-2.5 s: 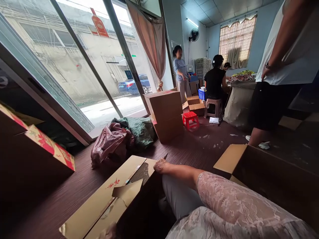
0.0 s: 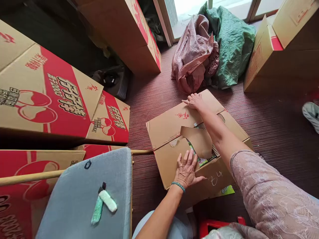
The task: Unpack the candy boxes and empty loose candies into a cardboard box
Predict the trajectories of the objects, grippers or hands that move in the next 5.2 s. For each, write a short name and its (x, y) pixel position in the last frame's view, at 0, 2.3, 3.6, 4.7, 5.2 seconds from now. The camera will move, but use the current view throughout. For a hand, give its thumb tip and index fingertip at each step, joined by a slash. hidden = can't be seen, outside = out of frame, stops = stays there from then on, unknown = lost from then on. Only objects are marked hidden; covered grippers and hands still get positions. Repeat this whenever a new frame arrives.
brown cardboard carton of candy boxes: (199, 146) (201, 157) (199, 150) (211, 151) (206, 156)
left hand: (205, 177)/(197, 156) (204, 142)/(194, 128) (188, 153)/(183, 142) (195, 156)/(195, 141) (191, 156)/(190, 142)
right hand: (183, 100)/(188, 101) (210, 210)/(200, 220) (198, 158)/(207, 153) (200, 178)/(211, 178) (210, 202)/(223, 201)

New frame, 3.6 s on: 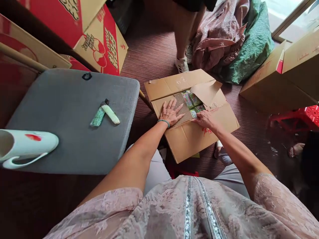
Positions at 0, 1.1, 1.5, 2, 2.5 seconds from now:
brown cardboard carton of candy boxes: (192, 114) (201, 118) (198, 118) (194, 119) (195, 117)
left hand: (183, 113)/(181, 104) (187, 118)/(191, 108) (183, 117)/(186, 107) (196, 103)/(195, 94) (222, 117)/(223, 108)
right hand: (190, 118)/(197, 119) (187, 131)/(194, 134) (193, 141)/(200, 144) (196, 133)/(201, 130) (197, 133)/(202, 133)

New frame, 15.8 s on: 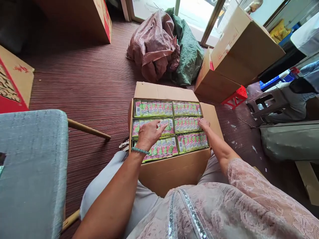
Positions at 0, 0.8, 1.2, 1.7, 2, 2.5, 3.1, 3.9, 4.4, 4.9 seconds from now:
green and pink candy box: (187, 124) (194, 128) (194, 135) (194, 137) (188, 146) (187, 140) (189, 140) (188, 137) (232, 129) (217, 150)
left hand: (166, 125)/(161, 123) (174, 129)/(168, 117) (179, 142)/(179, 131) (180, 145)/(186, 120) (179, 151)/(181, 134) (177, 149)/(176, 134) (175, 149)/(176, 137) (178, 145)/(179, 134) (183, 146)/(178, 136) (191, 144)/(182, 137)
right hand: (199, 121)/(200, 123) (201, 145)/(200, 149) (197, 140)/(206, 130) (202, 150)/(202, 135) (197, 155)/(197, 136) (188, 142)/(188, 140) (184, 143)/(182, 141) (198, 149)/(201, 131) (234, 138)/(242, 137) (233, 145)/(234, 146)

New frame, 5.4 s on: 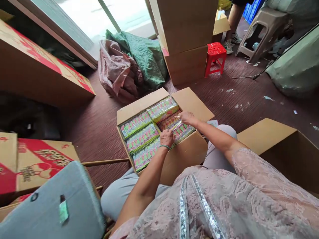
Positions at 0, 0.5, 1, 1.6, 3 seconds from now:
pale green box cutter: (178, 118) (178, 125) hidden hidden hidden
green and pink candy box: (181, 133) (181, 133) (180, 132) (182, 138) (188, 139)
right hand: (182, 118)/(180, 118) (182, 130)/(182, 129) (190, 121)/(190, 119) (184, 138)/(183, 137) (199, 131)/(198, 130)

